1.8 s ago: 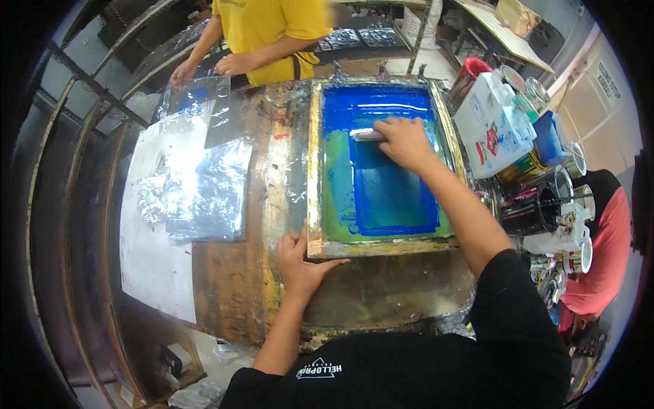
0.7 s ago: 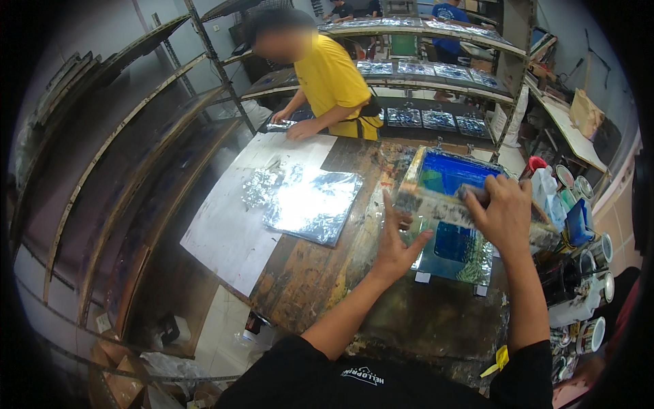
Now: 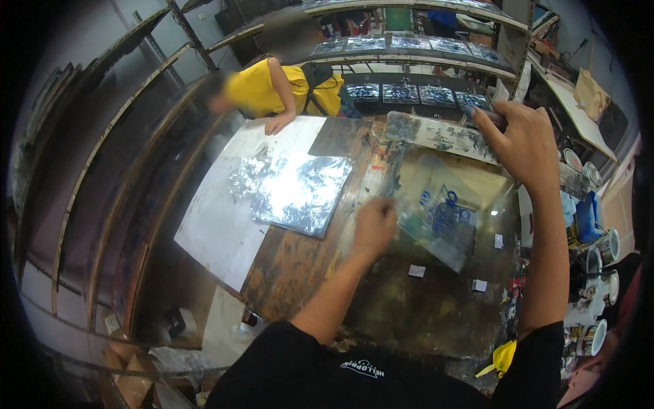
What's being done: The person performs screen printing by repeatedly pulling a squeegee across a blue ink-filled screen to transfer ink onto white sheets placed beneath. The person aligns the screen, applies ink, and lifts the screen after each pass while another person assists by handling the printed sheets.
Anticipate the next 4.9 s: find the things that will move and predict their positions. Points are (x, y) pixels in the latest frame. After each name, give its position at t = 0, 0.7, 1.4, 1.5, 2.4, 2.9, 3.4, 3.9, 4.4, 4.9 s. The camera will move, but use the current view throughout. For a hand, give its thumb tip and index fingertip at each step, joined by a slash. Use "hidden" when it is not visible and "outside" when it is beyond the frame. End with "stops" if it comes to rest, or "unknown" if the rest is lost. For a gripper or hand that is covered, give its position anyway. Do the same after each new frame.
wooden squeegee: (493, 119) (492, 133) (493, 128) (494, 127) (483, 114) (483, 126) (482, 114) (486, 118) (448, 257) (446, 232)
wooden printing screen with blue ink: (472, 141) (463, 151) (468, 151) (462, 148) (483, 150) (481, 159) (485, 154) (486, 154) (456, 217) (451, 216)
clear plastic bag: (439, 217) (284, 163) (284, 163) (284, 163) (284, 163) (284, 163) (284, 163) (284, 163) hidden hidden
clear plastic bag: hidden hidden (303, 199) (306, 197) (438, 215) (442, 219) (454, 232) (453, 233) hidden hidden
left hand: (392, 210)/(389, 200) (273, 190)/(251, 183) (291, 184)/(294, 180) (319, 192)/(324, 191) (482, 302)/(474, 252) (479, 303)/(472, 252) (470, 319)/(470, 269) (470, 309)/(469, 264) (399, 273)/(381, 248) (392, 286)/(376, 256)
right hand: (476, 112)/(505, 130) (479, 129)/(505, 143) (472, 125)/(500, 138) (471, 122)/(498, 131) (467, 109)/(501, 133) (461, 124)/(490, 128) (465, 114)/(499, 136) (467, 114)/(499, 134) (456, 270)/(454, 257) (450, 244)/(450, 229)

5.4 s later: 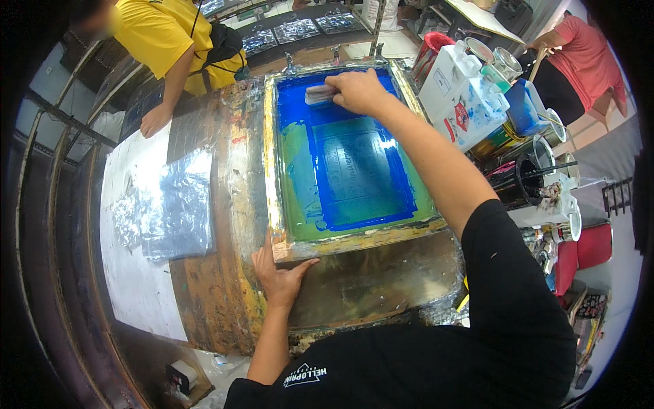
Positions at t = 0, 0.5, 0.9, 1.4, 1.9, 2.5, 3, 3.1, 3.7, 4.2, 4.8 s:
wooden squeegee: (329, 93) (354, 186) (358, 127) (356, 20) (368, 31) (363, 25) (352, 26) (345, 31) (336, 19) (339, 20) (344, 22)
wooden printing screen with blue ink: (349, 158) (350, 150) (361, 137) (326, 77) (324, 81) (323, 74) (344, 77) (345, 81) (360, 78) (354, 68) (348, 79)
clear plastic bag: hidden hidden (371, 215) (355, 174) (316, 209) (176, 188) (176, 188) (176, 188) (176, 188) (176, 188) hidden
clear plastic bag: hidden hidden hidden hidden hidden (178, 214) (206, 196) (234, 213) (365, 175) (370, 190) (372, 222)
left hand: (318, 261)/(268, 228) (313, 250)/(268, 222) (277, 209)/(217, 181) (316, 221)/(301, 206) (270, 200)/(265, 185) (211, 236)/(194, 223) (220, 221)/(213, 217) (287, 241)/(262, 218) (408, 251)/(392, 196) (398, 237)/(378, 196) (288, 190)/(282, 187)
right hand: (338, 98)/(329, 85) (364, 196)/(358, 179) (329, 141)/(375, 113) (310, 23)/(370, 27) (324, 38)/(381, 35) (336, 28)/(378, 26) (312, 30)/(370, 34) (314, 39)/(374, 45) (295, 24)/(371, 40) (298, 11)/(373, 27) (306, 22)/(371, 32)

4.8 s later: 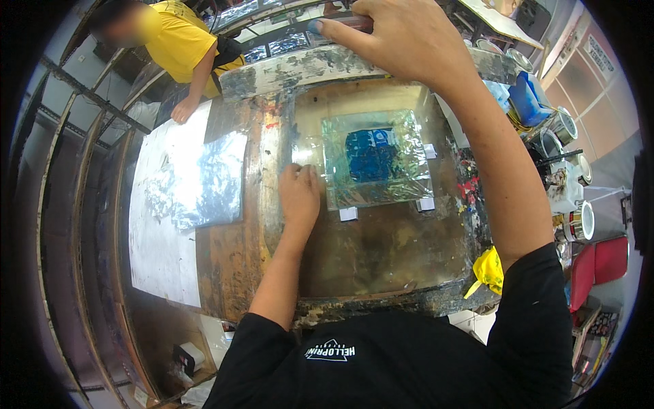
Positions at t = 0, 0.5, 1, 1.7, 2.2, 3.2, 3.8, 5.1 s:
wooden squeegee: (353, 24) (355, 33) (358, 32) (379, 176) (371, 182) (364, 110) (362, 97) (378, 30)
wooden printing screen with blue ink: (358, 65) (361, 67) (364, 66) (369, 138) (369, 143) (366, 134) (366, 102) (341, 66)
left hand: (313, 171)/(308, 169) (288, 175)/(301, 189) (269, 183)/(293, 188) (331, 224)/(306, 203) (334, 238)/(302, 204) (339, 229)/(295, 198) (311, 172)/(274, 149) (237, 210)/(227, 199)
right hand: (324, 24)/(376, 31) (329, 35)/(372, 37) (334, 35)/(375, 40) (392, 188)/(384, 171) (378, 195)/(371, 175) (365, 121)/(364, 108) (339, 103)/(379, 90) (355, 34)/(394, 38)

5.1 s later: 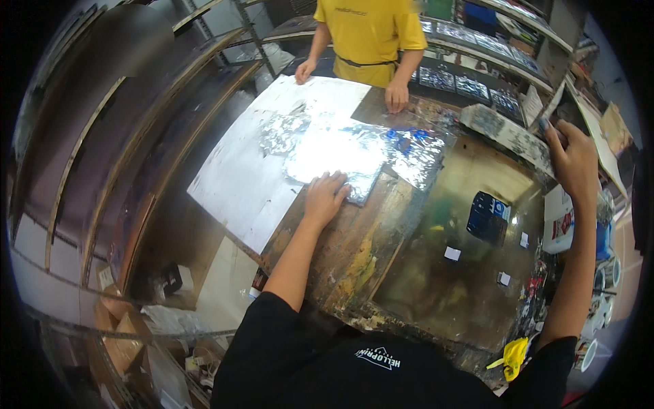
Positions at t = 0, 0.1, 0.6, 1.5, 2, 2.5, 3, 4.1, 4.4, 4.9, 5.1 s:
wooden squeegee: (556, 135) (555, 138) (554, 127) (550, 114) (547, 116) (520, 174) (472, 252) (494, 152) (492, 177) (489, 240) (532, 167)
wooden printing screen with blue ink: (521, 141) (516, 145) (527, 141) (545, 150) (542, 151) (521, 187) (487, 206) (487, 203) (489, 202) (506, 199) (528, 177)
clear plastic bag: (335, 162) (337, 161) (375, 159) (490, 221) (491, 221) (497, 235) stops
left hand: (349, 189)/(343, 175) (347, 181)/(343, 175) (390, 186)/(381, 179) (487, 302)/(498, 258) (476, 310)/(491, 263) (467, 199)/(459, 170) (424, 260)/(414, 218) (427, 263)/(411, 214) (426, 257)/(412, 210) (439, 237)/(421, 198) (458, 180)/(435, 146)
right hand: (546, 129)/(559, 146) (546, 130)/(559, 142) (542, 116)/(555, 134) (540, 104)/(556, 138) (539, 110)/(553, 136) (513, 174)/(530, 170) (472, 263)/(476, 249) (497, 159)/(495, 148) (493, 186)/(495, 175) (478, 245)/(497, 237) (520, 164)/(539, 169)

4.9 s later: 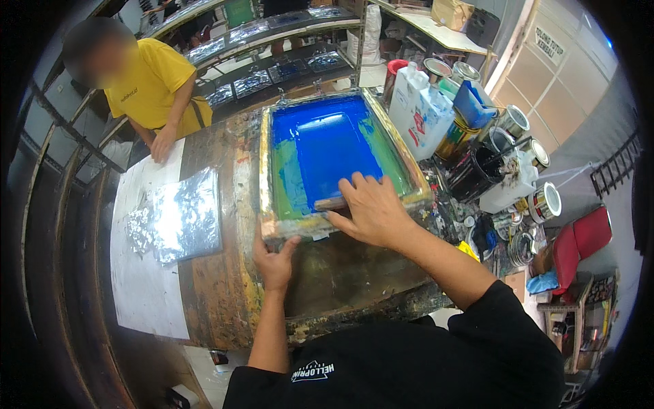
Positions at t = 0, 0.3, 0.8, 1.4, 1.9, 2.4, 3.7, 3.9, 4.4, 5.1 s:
wooden squeegee: (341, 202) (318, 116) (301, 54) (314, 57) (321, 47) (310, 53) (340, 192) (346, 221) (330, 174) (320, 139)
wooden printing screen with blue ink: (333, 155) (327, 125) (324, 87) (305, 93) (304, 81) (317, 87) (330, 161) (334, 167) (332, 171) (332, 166)
clear plastic bag: (343, 194) (343, 194) (343, 183) (223, 186) (223, 186) (223, 186) hidden hidden hidden hidden
clear plastic bag: hidden hidden hidden hidden (188, 220) (269, 191) hidden hidden hidden hidden
left hand: (297, 233)/(261, 213) (263, 181)/(231, 167) (313, 223)/(297, 217) (174, 201)/(168, 195) (210, 241)/(201, 233) (322, 234)/(300, 207) (305, 237)/(277, 217) (307, 252)/(276, 232) (310, 260)/(279, 237) (306, 252)/(266, 226)
right hand: (333, 215)/(349, 194) (300, 125)/(333, 109) (286, 59)/(330, 65) (284, 62)/(325, 57) (294, 52)/(327, 50) (288, 57)/(331, 60) (353, 194)/(343, 180) (358, 226)/(348, 212) (337, 181)/(330, 169) (326, 146)/(321, 136)

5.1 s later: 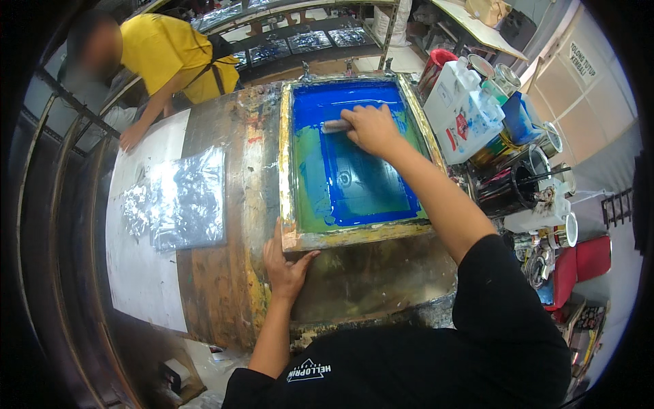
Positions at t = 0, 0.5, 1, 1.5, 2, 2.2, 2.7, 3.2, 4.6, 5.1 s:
wooden squeegee: (345, 125) (368, 203) (354, 51) (372, 35) (381, 34) (385, 33) (375, 39) (353, 40) (367, 222) (349, 134)
wooden printing screen with blue ink: (358, 158) (364, 155) (365, 94) (360, 73) (350, 73) (348, 73) (340, 83) (374, 89) (358, 159) (358, 161)
clear plastic bag: hidden hidden (370, 176) (293, 177) (209, 180) (209, 180) (209, 180) hidden hidden hidden
clear plastic bag: hidden hidden hidden hidden (188, 209) (192, 209) (208, 193) (362, 172) hidden hidden
left hand: (320, 251)/(277, 219) (309, 229)/(271, 201) (331, 224)/(308, 213) (232, 179)/(237, 181) (217, 228)/(199, 212) (217, 226)/(207, 213) (226, 204)/(225, 200) (403, 241)/(391, 196) (322, 252)/(289, 224) (321, 258)/(286, 224)
right hand: (352, 133)/(347, 121) (359, 213)/(379, 186) (331, 60)/(376, 54) (342, 33)/(385, 39) (355, 32)/(394, 39) (355, 31)/(392, 34) (344, 41)/(379, 35) (329, 47)/(394, 60) (377, 234)/(369, 216) (356, 145)/(349, 129)

